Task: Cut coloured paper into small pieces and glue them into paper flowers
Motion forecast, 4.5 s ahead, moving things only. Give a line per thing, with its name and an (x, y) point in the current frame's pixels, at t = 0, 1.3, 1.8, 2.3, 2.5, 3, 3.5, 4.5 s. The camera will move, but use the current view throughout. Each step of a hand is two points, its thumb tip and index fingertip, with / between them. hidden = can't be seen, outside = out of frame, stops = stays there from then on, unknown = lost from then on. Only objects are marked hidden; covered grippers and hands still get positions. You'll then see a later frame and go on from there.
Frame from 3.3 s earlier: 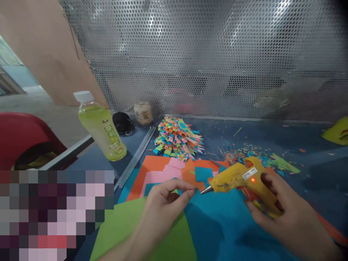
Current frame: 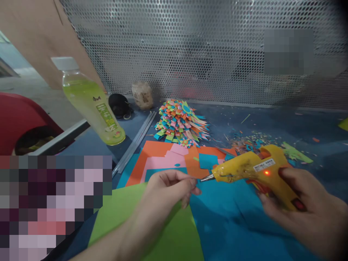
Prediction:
yellow hot glue gun: (257, 165) (313, 145) (304, 150) (314, 156) stops
blue paper flower with orange centre and green petals: hidden (221, 173) (221, 173) (221, 173) (221, 173) (218, 170) (233, 175) (246, 194)
small blue paper petal: (198, 182) (204, 183) (206, 184) (204, 183) (199, 177) (199, 177) (197, 172) (203, 178)
left hand: (197, 180)/(195, 194) (208, 183)/(199, 190) (207, 182)/(200, 192) (205, 180)/(198, 192) (200, 176)/(194, 188) (198, 175)/(194, 187) (194, 171)/(193, 183) (198, 177)/(197, 181)
right hand: (262, 189)/(272, 175) (305, 148)/(319, 162) (293, 149)/(304, 161) (262, 168)/(264, 171) (225, 187)/(221, 186) (218, 170)/(217, 165) (233, 168)/(239, 165) (236, 192)/(238, 191)

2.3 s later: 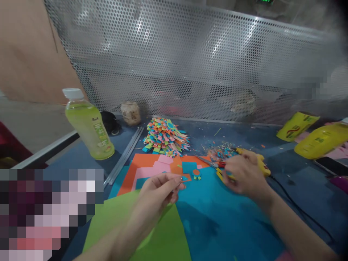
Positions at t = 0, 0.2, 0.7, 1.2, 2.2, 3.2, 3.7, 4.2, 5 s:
blue paper flower with orange centre and green petals: (197, 174) (197, 174) (196, 173) (204, 172) (207, 180) (208, 197) (211, 207) (208, 202) (206, 191)
small blue paper petal: (184, 179) (180, 175) (180, 175) (180, 173) (183, 177) (203, 200) (205, 205) (203, 204) (188, 182)
left hand: (184, 176)/(180, 187) (181, 173)/(178, 184) (180, 174)/(178, 183) (177, 173)/(177, 182) (180, 176)/(180, 179) (200, 202)/(203, 204) (201, 207)/(204, 207) (201, 205)/(198, 205) (187, 183)/(187, 185)
right hand: (224, 168)/(226, 170) (202, 185)/(199, 185) (197, 174)/(197, 171) (205, 169)/(209, 167) (205, 183)/(208, 184) (209, 180)/(202, 198) (212, 217)/(198, 197) (207, 206)/(202, 196) (208, 191)/(210, 195)

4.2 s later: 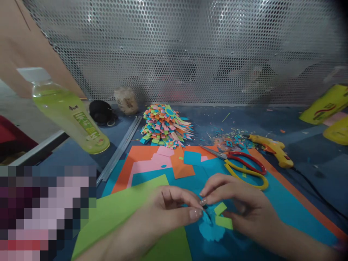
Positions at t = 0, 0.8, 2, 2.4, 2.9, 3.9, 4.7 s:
blue paper flower with orange centre and green petals: (214, 225) (211, 200) (200, 204) (201, 203) (201, 204) stops
small blue paper petal: (207, 215) (188, 182) (193, 196) (192, 191) (194, 197) (193, 200) (195, 201)
left hand: (203, 215)/(200, 214) (186, 183)/(187, 186) (191, 195)/(192, 203) (189, 189)/(188, 180) (191, 193)/(186, 175) (191, 196)/(187, 179) (193, 198)/(188, 182)
right hand: (213, 214)/(205, 205) (214, 194)/(217, 199) (206, 200)/(210, 205) (207, 200)/(211, 206) (208, 202)/(213, 207) (209, 204)/(213, 206) (210, 205)/(214, 208)

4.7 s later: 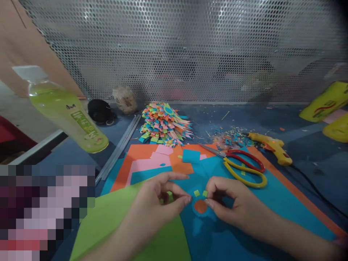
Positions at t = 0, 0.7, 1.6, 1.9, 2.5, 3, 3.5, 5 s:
small blue paper petal: (193, 199) (193, 199) (195, 202) (195, 201) (194, 200) (190, 190) (193, 196) hidden
left hand: (192, 196)/(187, 181) (192, 194)/(186, 179) (194, 199)/(189, 180) (195, 201)/(190, 180) (194, 199)/(189, 179) (188, 188)/(181, 172) (193, 193)/(183, 171) (191, 206)/(192, 185)
right hand: (208, 203)/(212, 206) (210, 203)/(215, 206) (212, 204)/(217, 207) (212, 206)/(216, 209) (213, 205)/(218, 207) (211, 197)/(214, 204) (210, 201)/(216, 207) (223, 224)/(218, 227)

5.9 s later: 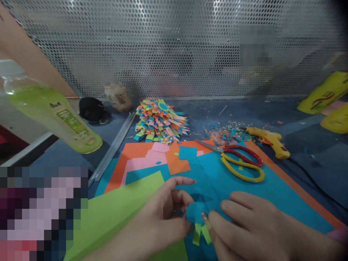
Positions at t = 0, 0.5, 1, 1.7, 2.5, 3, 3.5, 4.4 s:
blue paper flower with orange centre and green petals: (197, 217) (206, 216) (198, 202) (198, 205) (220, 147) (203, 167) (192, 187) (192, 187)
small blue paper petal: hidden hidden (189, 197) (191, 196) (155, 164) hidden hidden hidden
left hand: (191, 229)/(194, 185) (181, 182)/(188, 176) (188, 194)/(183, 164) (191, 198)/(182, 168) (154, 162)/(146, 148) (150, 167)/(155, 146) (152, 170)/(158, 146) (155, 163)/(164, 144)
right hand: (212, 237)/(214, 240) (213, 216)/(218, 228) (208, 207)/(215, 205) (208, 207)/(212, 204) (227, 148)/(235, 154) (215, 171)/(213, 175) (211, 181)/(204, 176) (216, 166)/(210, 167)

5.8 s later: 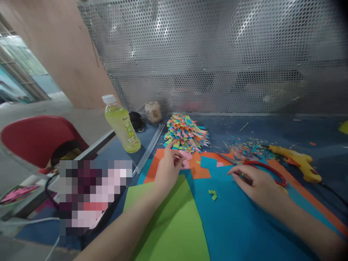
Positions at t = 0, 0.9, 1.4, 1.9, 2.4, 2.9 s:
blue paper flower with orange centre and green petals: (213, 193) (215, 196) (220, 195) (215, 193) (216, 193) (219, 192)
left hand: (183, 158)/(175, 141) (220, 189)/(212, 170) (219, 191)/(213, 169) (221, 195)/(210, 170) (216, 191)/(213, 169) (212, 188)/(213, 169)
right hand: (233, 174)/(230, 177) (218, 193)/(219, 197) (220, 192)/(222, 200) (222, 195)/(213, 195) (226, 188)/(222, 192) (224, 187)/(222, 191)

